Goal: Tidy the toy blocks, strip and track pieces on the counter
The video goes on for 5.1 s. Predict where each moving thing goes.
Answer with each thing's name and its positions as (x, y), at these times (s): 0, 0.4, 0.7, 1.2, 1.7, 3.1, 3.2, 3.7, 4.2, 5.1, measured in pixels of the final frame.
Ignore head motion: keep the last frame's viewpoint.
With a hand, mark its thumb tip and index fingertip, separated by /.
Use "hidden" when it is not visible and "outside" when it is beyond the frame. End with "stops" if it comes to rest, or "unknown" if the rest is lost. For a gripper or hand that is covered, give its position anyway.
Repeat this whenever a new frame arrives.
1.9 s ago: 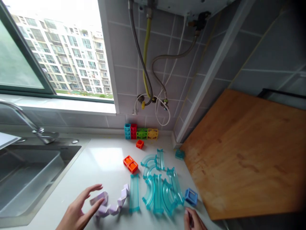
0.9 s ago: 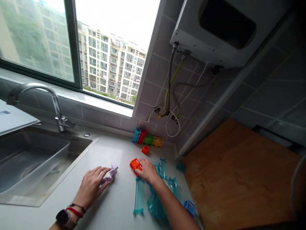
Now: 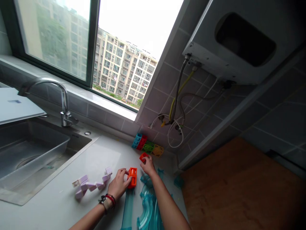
long orange double block: (132, 178) (134, 170) (138, 168) (126, 183) (129, 180) (128, 193) (128, 193) (127, 194) (128, 193) (137, 159)
small orange cube block: (143, 158) (143, 158) (155, 162) (147, 172) (142, 195) (145, 193) (145, 193) (142, 195) (143, 195) (142, 150)
left hand: (131, 176)/(129, 175) (134, 169)/(132, 169) (135, 173)/(137, 171) (123, 181)/(127, 175) (125, 187)/(128, 175) (130, 195)/(135, 191) (130, 193)/(134, 190) (132, 190)/(134, 190) (132, 187)/(134, 187) (129, 183)/(131, 168)
right hand: (141, 161)/(143, 158) (144, 155)/(146, 155) (158, 160)/(156, 160) (152, 172)/(153, 166) (145, 197)/(146, 192) (145, 191)/(145, 187) (144, 191)/(145, 190) (141, 190)/(146, 186) (141, 190)/(147, 184) (137, 157)/(142, 150)

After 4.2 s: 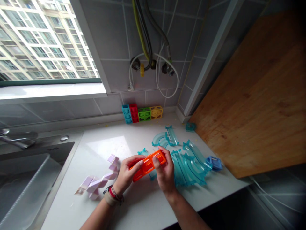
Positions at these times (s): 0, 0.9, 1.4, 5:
lilac twist snake puzzle strip: (99, 183) (99, 183) (99, 183) (109, 172)
long orange double block: (143, 167) (134, 132) (121, 131) (122, 119)
small orange cube block: (159, 159) (132, 120) (121, 122) (119, 110)
left hand: (143, 160)/(146, 159) (137, 160)/(131, 144) (144, 163)/(146, 162) (121, 157)/(112, 149)
right hand: (154, 158)/(158, 148) (129, 130)/(132, 119) (122, 132)/(125, 127) unknown

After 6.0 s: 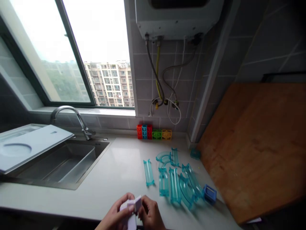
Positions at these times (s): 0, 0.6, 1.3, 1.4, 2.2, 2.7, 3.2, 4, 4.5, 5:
lilac twist snake puzzle strip: (131, 210) (122, 211) (141, 221) (142, 225) outside outside outside outside outside outside
left hand: (134, 208)/(133, 208) (133, 219)/(130, 208) (147, 227)/(143, 223) (148, 229)/(145, 226) (147, 218)/outside (147, 226)/(152, 215) outside/(153, 214) outside/(144, 203) outside/(156, 218) outside/(156, 223)
right hand: (136, 209)/(137, 218) (147, 200)/(145, 222) (151, 213)/(150, 223) (151, 215)/(152, 225) outside/(143, 225) outside/(150, 224) (160, 228)/outside outside outside outside

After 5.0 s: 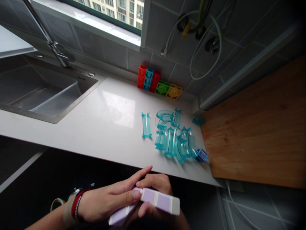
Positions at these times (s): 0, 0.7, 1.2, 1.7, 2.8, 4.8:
lilac twist snake puzzle strip: (141, 199) (146, 187) (134, 201) (129, 206) (144, 186) (138, 227)
left hand: (138, 193)/(149, 169) (144, 213)/(146, 162) (134, 183)/(145, 182) (138, 174)/(137, 184) (144, 179)/(141, 181) unknown
right hand: (139, 221)/(137, 193) (164, 165)/(152, 175) (159, 192)/(149, 188) (142, 190)/(146, 192) (144, 187)/(151, 175) (138, 197)/(130, 175)

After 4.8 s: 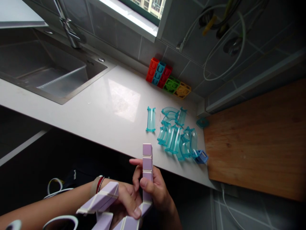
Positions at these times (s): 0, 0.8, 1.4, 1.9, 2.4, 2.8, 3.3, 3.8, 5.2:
lilac twist snake puzzle strip: (139, 214) (142, 208) (154, 175) (154, 191) (162, 174) (168, 176) (173, 185) (164, 174) (168, 187)
right hand: (141, 186)/(133, 164) (166, 187)/(156, 176) (161, 167)/(156, 170) (164, 190)/(157, 184) (157, 175)/(154, 169) (163, 179)/(155, 170) (157, 193)/(152, 177) (166, 173)/(158, 166) (158, 185)/(158, 175)

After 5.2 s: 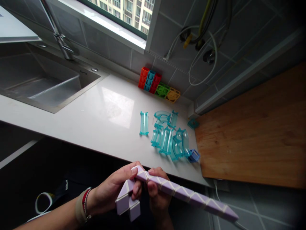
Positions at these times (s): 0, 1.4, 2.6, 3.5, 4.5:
lilac twist snake puzzle strip: (160, 185) (171, 112) (163, 113) (170, 119) (170, 116)
left hand: (139, 168)/(139, 180) (153, 106)/(148, 117) (146, 106)/(147, 113) (147, 106)/(146, 117) (149, 118)/(151, 115)
right hand: (151, 184)/(151, 175) (159, 105)/(157, 110) (150, 110)/(150, 115) (153, 114)/(155, 110) (154, 112)/(154, 111)

